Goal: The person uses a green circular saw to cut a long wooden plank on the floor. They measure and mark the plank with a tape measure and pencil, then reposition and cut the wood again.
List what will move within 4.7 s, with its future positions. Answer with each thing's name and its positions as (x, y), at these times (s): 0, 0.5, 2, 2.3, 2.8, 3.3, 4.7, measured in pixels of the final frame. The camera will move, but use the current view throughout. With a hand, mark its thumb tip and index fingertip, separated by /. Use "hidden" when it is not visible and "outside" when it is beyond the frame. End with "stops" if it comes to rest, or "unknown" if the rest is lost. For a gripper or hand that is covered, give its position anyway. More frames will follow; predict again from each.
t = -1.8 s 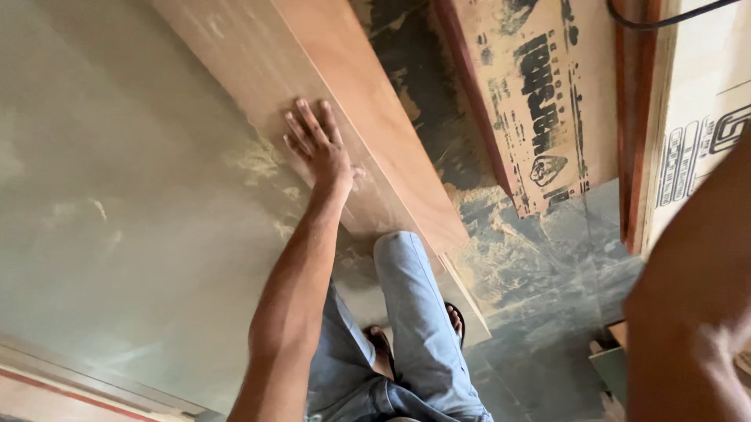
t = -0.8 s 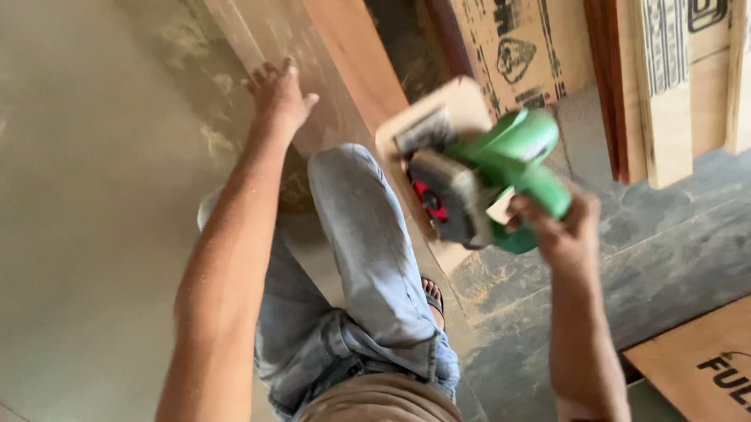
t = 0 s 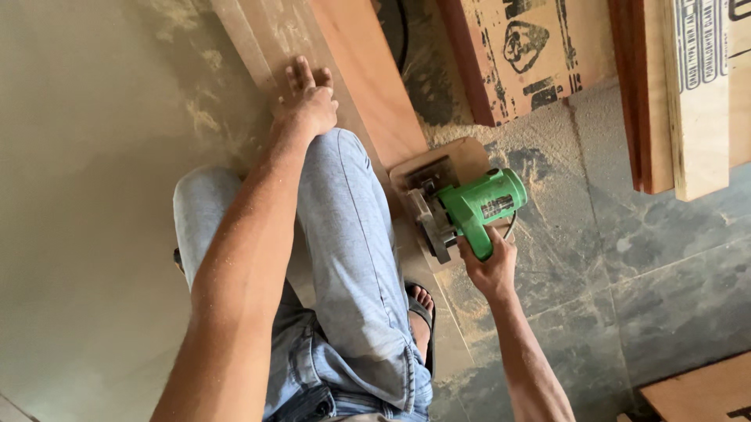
green circular saw: (460, 204) (462, 194) (440, 123) (433, 104) (419, 68) (391, 13) outside
left hand: (334, 102)/(324, 65) (326, 97)/(327, 59) (331, 84)/(325, 59) (324, 91)/(322, 45) (325, 86)/(319, 41) (317, 80)/(314, 36) (242, 3)/outside
right hand: (460, 235)/(468, 237) (462, 225)/(469, 226) (441, 150)/(449, 151) (434, 129)/(446, 131) (419, 88)/(430, 94) (389, 29)/(400, 36) outside

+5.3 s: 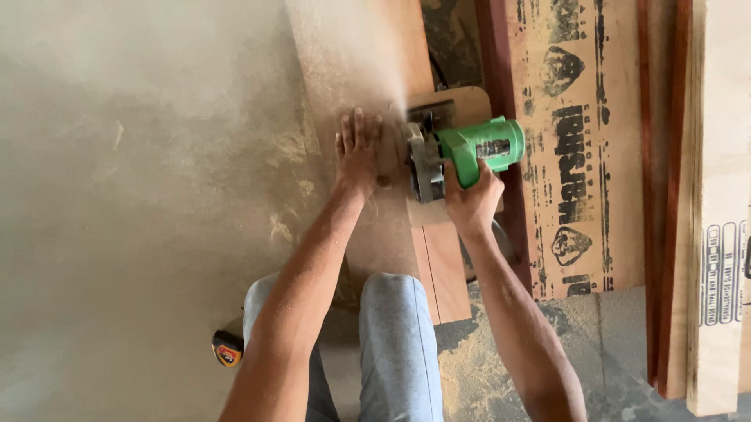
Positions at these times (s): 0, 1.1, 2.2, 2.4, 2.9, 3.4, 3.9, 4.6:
green circular saw: (460, 151) (449, 49) (432, 44) (425, 3) outside outside outside outside
left hand: (390, 187)/(377, 114) (391, 175)/(378, 99) (355, 37)/outside (351, 30)/outside (353, 28)/outside outside outside outside
right hand: (452, 161)/(459, 171) (439, 44)/(450, 51) (421, 54)/(433, 66) (414, 16)/(424, 31) outside outside outside outside

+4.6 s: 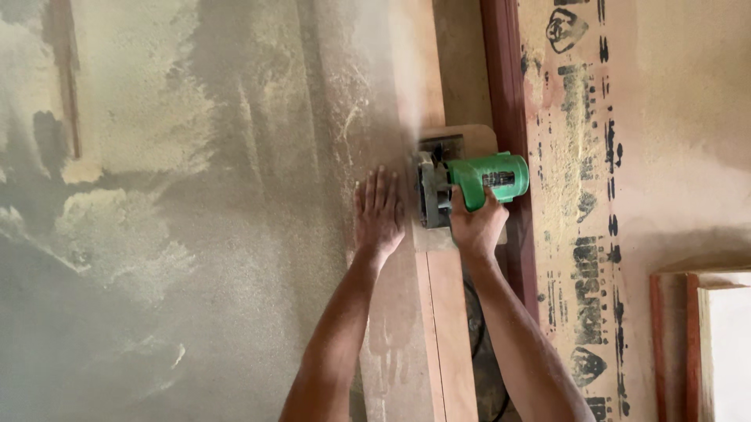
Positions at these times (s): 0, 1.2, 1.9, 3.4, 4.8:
green circular saw: (467, 183) (467, 157) (470, 144) (468, 139) (446, 1)
left hand: (399, 201)/(393, 173) (399, 211)/(392, 181) (396, 211)/(390, 180) (382, 76)/(372, 42) (381, 72)/(370, 46)
right hand: (457, 188)/(465, 195) (461, 178)/(468, 180) (459, 169)/(466, 177) (464, 159)/(465, 163) (436, 5)/(443, 20)

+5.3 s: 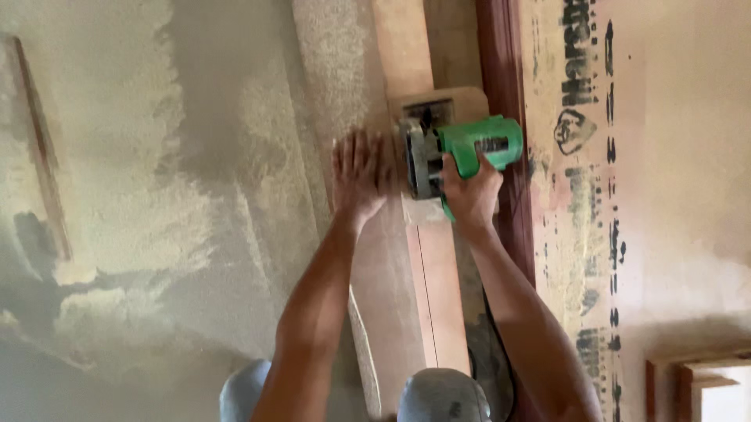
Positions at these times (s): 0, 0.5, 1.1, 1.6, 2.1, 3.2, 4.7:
green circular saw: (458, 148) (458, 122) (447, 37) outside outside outside outside
left hand: (386, 164)/(377, 132) (379, 113)/(368, 78) (375, 105)/(365, 72) (374, 105)/(361, 70) (361, 46)/(349, 12) outside outside
right hand: (447, 155)/(451, 162) (448, 137)/(454, 147) (435, 45)/(442, 59) outside outside/(419, 4) outside outside

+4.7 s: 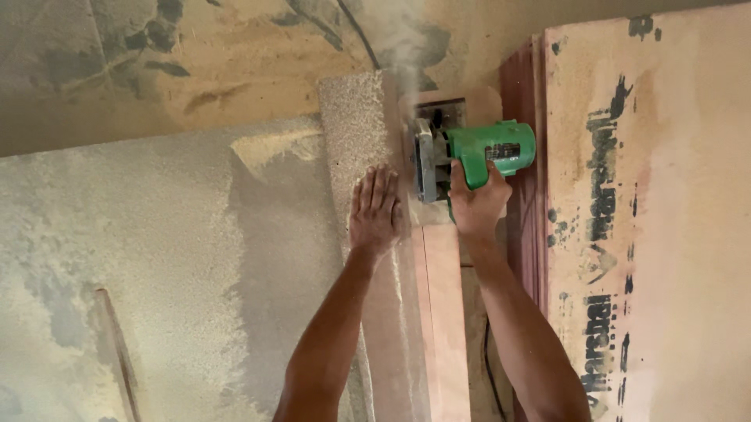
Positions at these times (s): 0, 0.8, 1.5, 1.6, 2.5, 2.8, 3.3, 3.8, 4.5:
green circular saw: (468, 154) (474, 78) (636, 150) (648, 150) (643, 210) hidden hidden hidden hidden
narrow plywood strip: (445, 311) (445, 311) (445, 311) (445, 311) (445, 311) (445, 311) (445, 311) outside outside
left hand: (398, 203)/(393, 172) (401, 203)/(395, 174) (394, 204)/(388, 173) (396, 203)/(391, 172) (392, 211)/(386, 180) (402, 210)/(394, 182) (407, 392)/(409, 365) outside outside
right hand: (457, 162)/(462, 171) (470, 77)/(470, 88) (695, 205)/(670, 193) (685, 215)/(671, 200) (387, 356)/(417, 338) (395, 350)/(425, 334) (431, 406)/(438, 388) outside outside

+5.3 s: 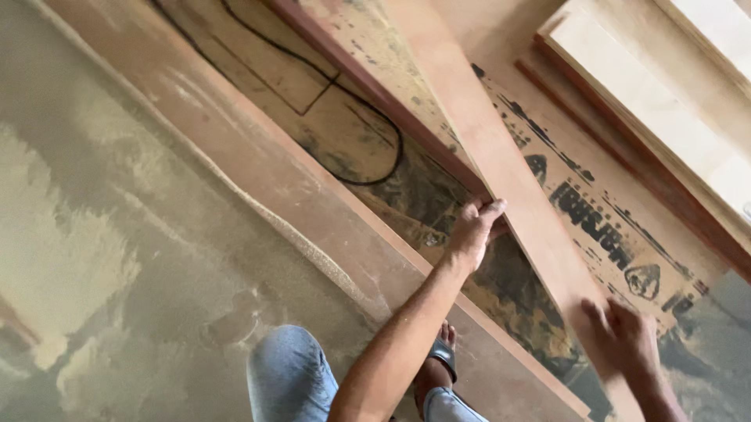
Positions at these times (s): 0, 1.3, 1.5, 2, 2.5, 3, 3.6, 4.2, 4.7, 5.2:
long brown guide board: (276, 182) (276, 182) (276, 182) (276, 182) (276, 182) (276, 182) (513, 401) outside outside outside
narrow plywood strip: (487, 147) (702, 270) stops
left hand: (501, 203)/(506, 197) (471, 223)/(475, 213) (482, 211)/(491, 217) (491, 274)/(499, 283) (592, 344)/(574, 353) outside outside outside outside outside
right hand: (588, 305)/(595, 303) (556, 219)/(586, 199) (536, 254)/(554, 237) (714, 362)/(729, 354) (602, 410)/(598, 396) outside/(599, 420) outside/(554, 386) outside outside outside

